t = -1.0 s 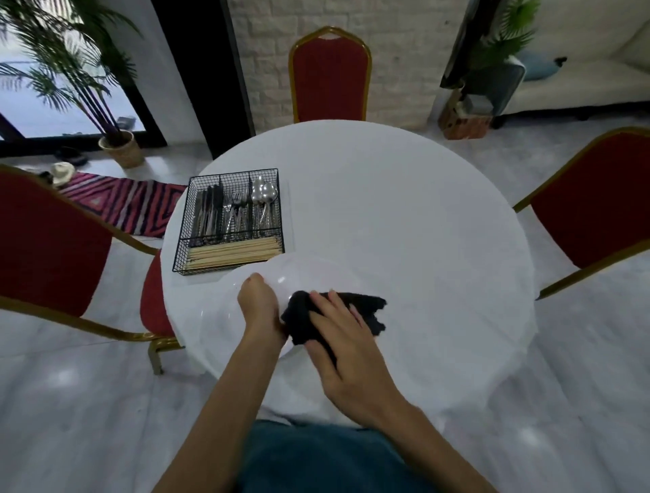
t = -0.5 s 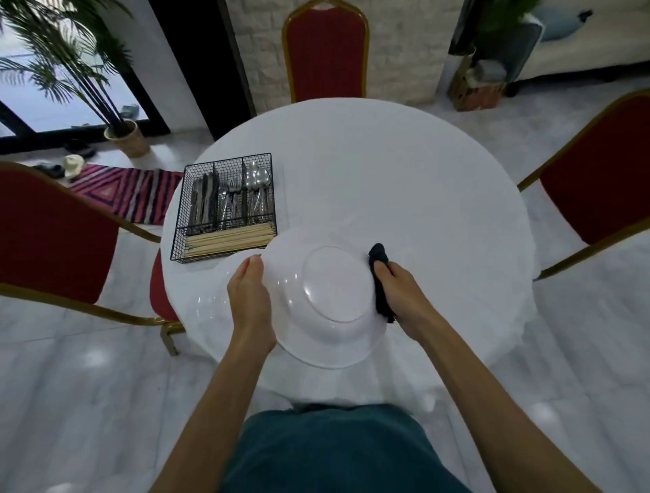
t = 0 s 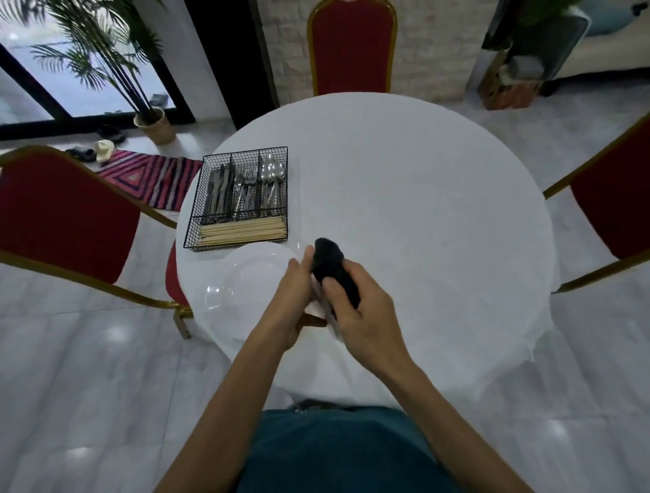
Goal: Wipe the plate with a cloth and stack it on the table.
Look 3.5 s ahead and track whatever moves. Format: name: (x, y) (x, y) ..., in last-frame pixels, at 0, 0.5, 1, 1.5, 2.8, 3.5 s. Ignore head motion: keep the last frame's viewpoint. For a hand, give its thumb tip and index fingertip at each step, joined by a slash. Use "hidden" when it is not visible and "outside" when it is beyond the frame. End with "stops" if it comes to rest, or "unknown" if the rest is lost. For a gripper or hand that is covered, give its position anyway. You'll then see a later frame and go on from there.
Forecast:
white plate: (321, 295) (307, 295) (319, 312) (287, 317) (239, 292) (229, 291)
black cloth: (333, 270) (337, 289) (342, 261) (374, 309) (365, 306) (365, 306)
left hand: (313, 242)/(325, 261) (251, 260)/(280, 260) (256, 276)/(282, 273) (223, 301)/(246, 287) (187, 289)/(188, 283) (179, 265)/(180, 263)
right hand: (328, 279)/(321, 269) (328, 298)/(332, 272) (328, 270)/(335, 244) (369, 299)/(375, 291) (284, 286)/(287, 282) (278, 269)/(289, 266)

